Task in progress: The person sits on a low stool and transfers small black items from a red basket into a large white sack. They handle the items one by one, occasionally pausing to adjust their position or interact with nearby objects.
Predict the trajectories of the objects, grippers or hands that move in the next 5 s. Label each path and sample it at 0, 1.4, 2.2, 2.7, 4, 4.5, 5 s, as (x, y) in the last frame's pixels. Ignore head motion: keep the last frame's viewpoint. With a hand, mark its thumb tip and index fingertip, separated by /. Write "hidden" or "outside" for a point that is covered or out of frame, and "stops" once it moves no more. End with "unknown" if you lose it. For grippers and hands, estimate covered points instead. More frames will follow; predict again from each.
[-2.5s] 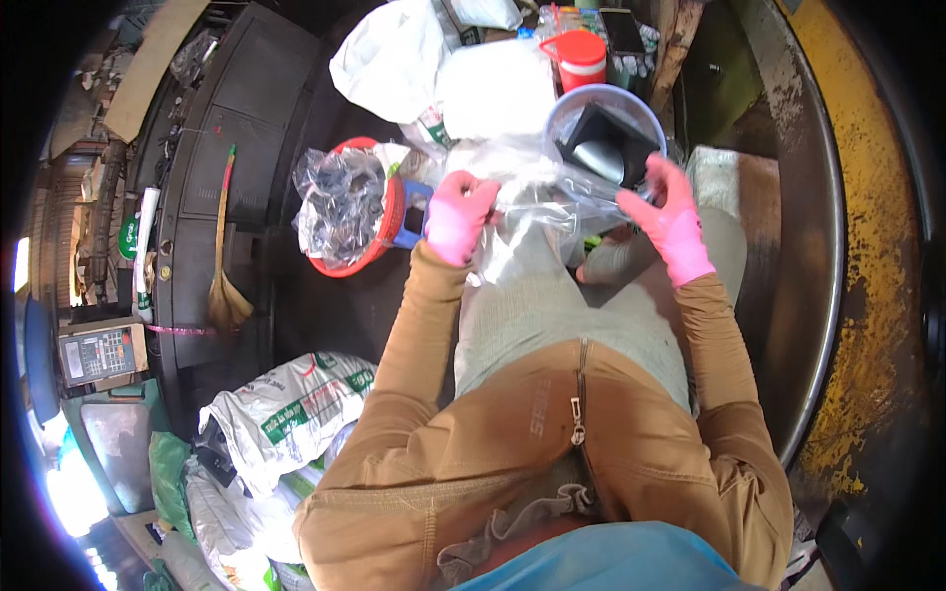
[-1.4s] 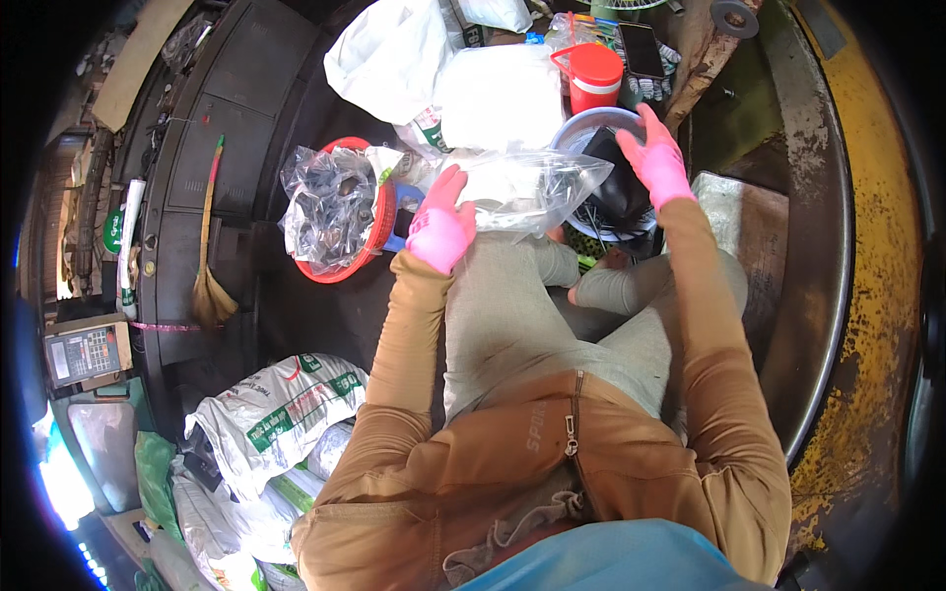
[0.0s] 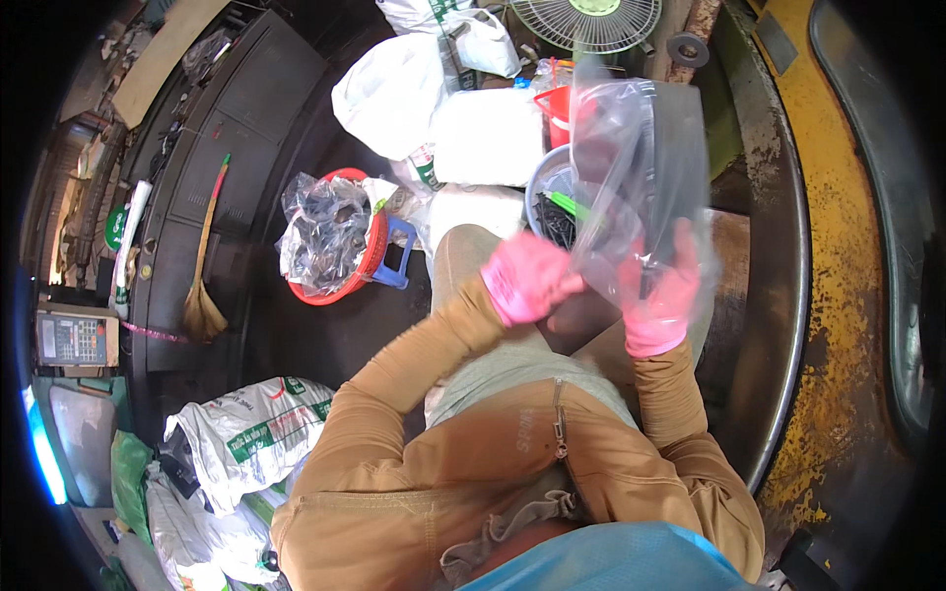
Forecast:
left hand: (567, 288)/(566, 268) (436, 363)/(436, 352) (422, 374)/(427, 372) (413, 352)/(414, 356) (324, 397)/(342, 397) (272, 389)/(287, 387) (247, 388)/(263, 393)
right hand: (685, 224)/(638, 191) (659, 282)/(656, 268) (712, 301)/(705, 296) (675, 339)/(682, 325) (479, 206)/(491, 212) (372, 226)/(389, 228) (294, 216)/(309, 218)

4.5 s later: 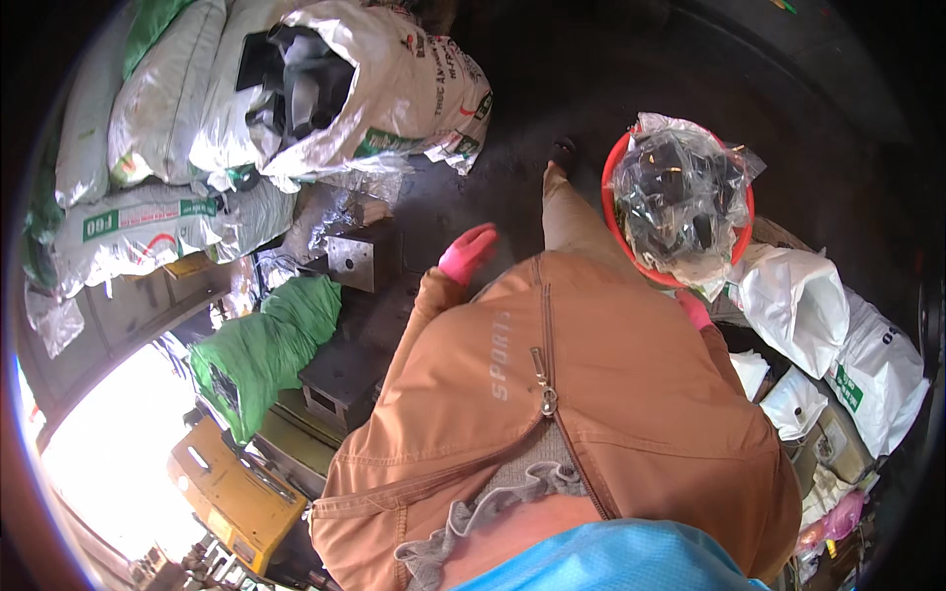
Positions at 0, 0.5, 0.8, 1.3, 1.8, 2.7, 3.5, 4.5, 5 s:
black part in clear bag: hidden hidden hidden hidden (654, 176) (688, 225) (815, 312) (779, 289) hidden
left hand: (489, 230)/(495, 223) (465, 109)/(466, 121) (502, 24)/(495, 37) outside (827, 85)/(822, 91) (848, 294)/(848, 286) (844, 331)/(846, 350) (841, 318)/(842, 329) (847, 266)/(843, 252)
right hand: (677, 293)/(672, 294) (715, 189)/(709, 194) (721, 201)/(707, 207) (643, 194)/(637, 186) (646, 179)/(636, 173) (703, 204)/(687, 208) (812, 313)/(806, 320) (765, 286)/(756, 290) (738, 205)/(718, 200)

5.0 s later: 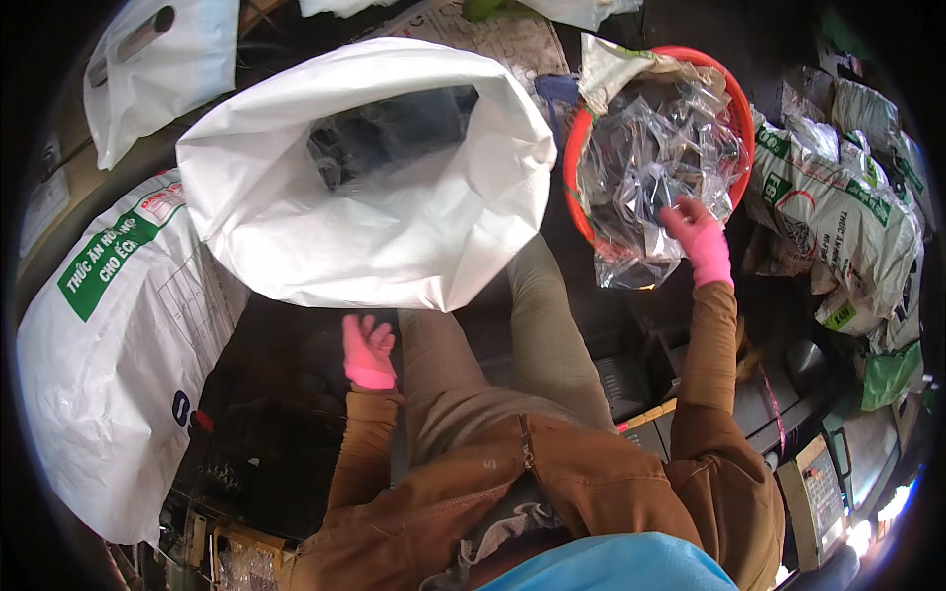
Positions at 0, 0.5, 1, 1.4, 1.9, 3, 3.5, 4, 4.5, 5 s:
black part in clear bag: (639, 236) (659, 259) (370, 158) (379, 146) hidden hidden hidden hidden hidden hidden
black part in clear bag: hidden hidden hidden hidden (633, 160) (399, 124) hidden hidden hidden hidden
black part in clear bag: hidden hidden hidden hidden hidden hidden (602, 194) (657, 194) (632, 252) (342, 179)
left hand: (346, 317)/(356, 311) (347, 312)/(356, 300) (318, 274)/(302, 257) (316, 291)/(295, 271) (284, 304)/(290, 285) (325, 295)/(304, 264) (320, 301)/(304, 281) (513, 359)/(510, 337) (565, 283)/(575, 257) (384, 310)/(383, 285)
right hand: (662, 211)/(673, 195) (676, 226)/(683, 209) (367, 136)/(368, 120) (383, 141)/(392, 127) (628, 156)/(636, 143) (402, 108)/(429, 83) (378, 192)/(375, 153) (661, 217)/(680, 200) (715, 350)/(769, 244) (407, 201)/(353, 190)

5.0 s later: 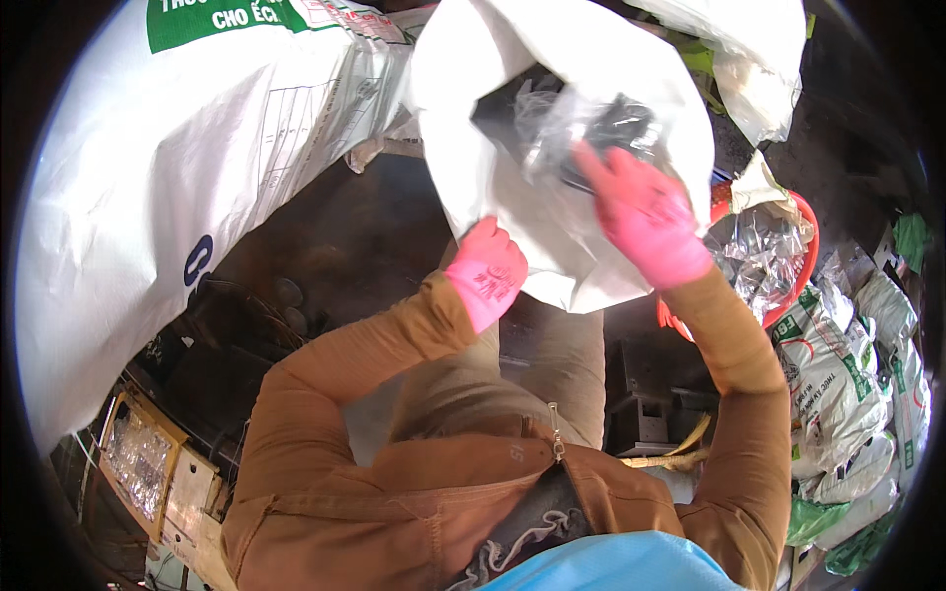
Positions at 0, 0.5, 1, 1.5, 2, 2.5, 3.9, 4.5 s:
large white woven sack: (559, 155) (532, 139) (574, 155) (574, 155) (574, 155) (574, 155) (571, 152) (595, 175)
black part in clear bag: (594, 136) (556, 122) (537, 129) (537, 129) hidden hidden hidden hidden
black part in clear bag: hidden hidden hidden (730, 242) (740, 234) (752, 250) (587, 145) hidden
left hand: (510, 268)/(523, 245) (512, 286)/(524, 268) (510, 152)/(457, 66) (511, 179)/(440, 100) (690, 329)/(715, 305) (739, 278)/(733, 252) (567, 329)/(575, 308) (592, 332)/(616, 269)
right hand: (616, 194)/(583, 149) (514, 166)/(507, 154) (599, 142)/(613, 112) (793, 290)/(795, 284) (717, 251)/(731, 241) (752, 267)/(741, 249) (613, 186)/(590, 175) (768, 213)/(772, 187)

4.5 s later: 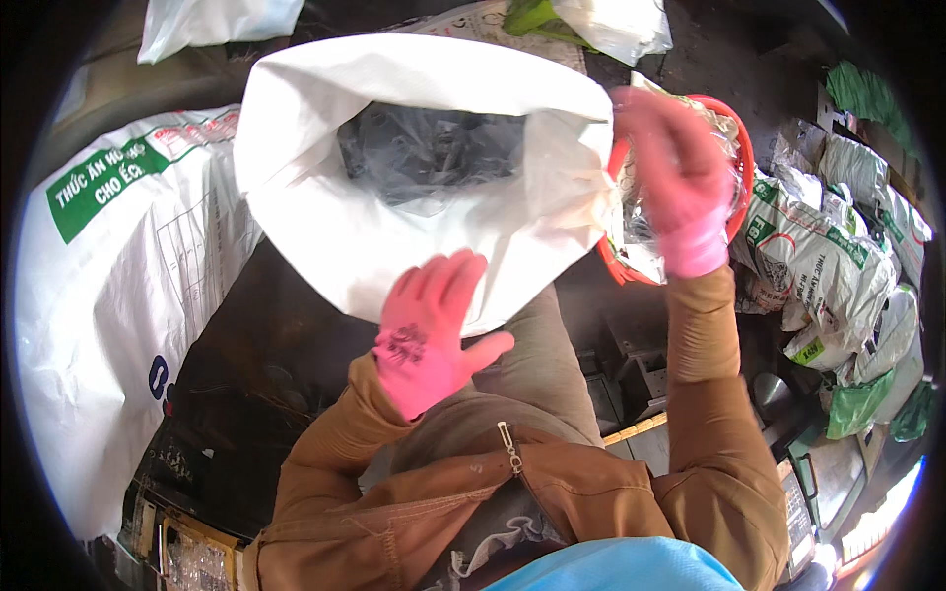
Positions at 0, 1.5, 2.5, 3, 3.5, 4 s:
black part in clear bag: hidden hidden (614, 128) (720, 190) (779, 193) (427, 112)
left hand: (490, 327)/(482, 258) (319, 89)/(282, 16) (287, 156)/(222, 101) (584, 319)/(597, 294) (488, 99)/(519, 21) (495, 15)/(489, 15)
right hand: (621, 122)/(615, 92) (505, 202)/(493, 199) (420, 148)/(399, 138) (690, 196)/(717, 185) (785, 241)/(796, 224) (468, 89)/(464, 85)

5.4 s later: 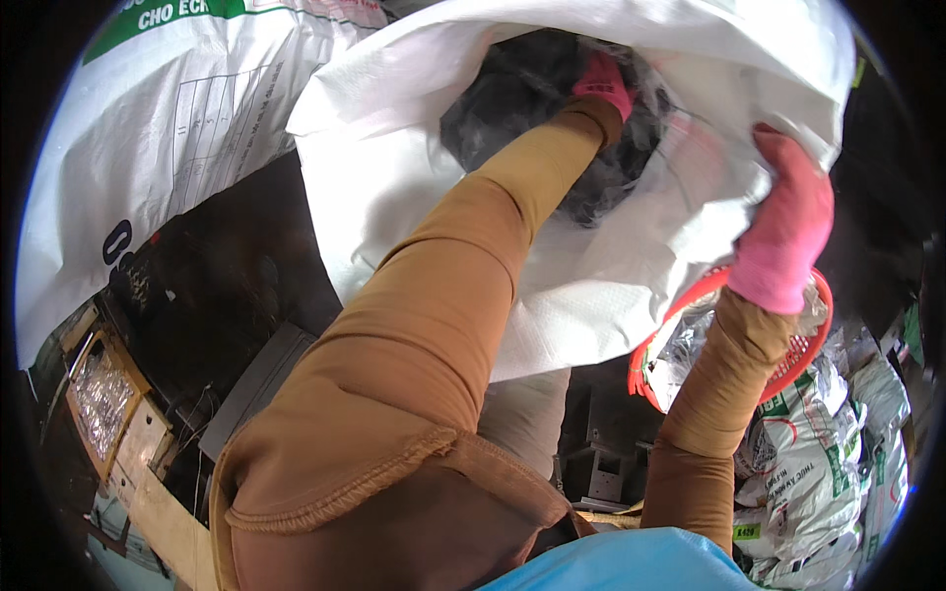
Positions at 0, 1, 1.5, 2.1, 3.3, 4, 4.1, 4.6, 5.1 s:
large white woven sack: (562, 177) (514, 156) (546, 181) (546, 181) (546, 181) (526, 167) (519, 166) (490, 173) (600, 221)
black part in clear bag: (702, 347) (702, 347) (695, 334) (710, 311) (615, 439) hidden hidden hidden hidden
left hand: (636, 94)/(601, 53) (541, 133)/(537, 89) (474, 276)/(469, 209) (605, 439)/(642, 415) (518, 426)/(548, 357) (340, 90)/(332, 82) (335, 107)/(326, 89) (314, 126)/(299, 81) (453, 501)/(438, 462)
right hand: (758, 138)/(755, 116) (767, 407)/(769, 407) (682, 358)/(716, 345) (708, 341)/(725, 332) (654, 568)/(722, 458) (436, 89)/(471, 73) (436, 99)/(465, 84) (394, 124)/(420, 108) (698, 351)/(723, 351)

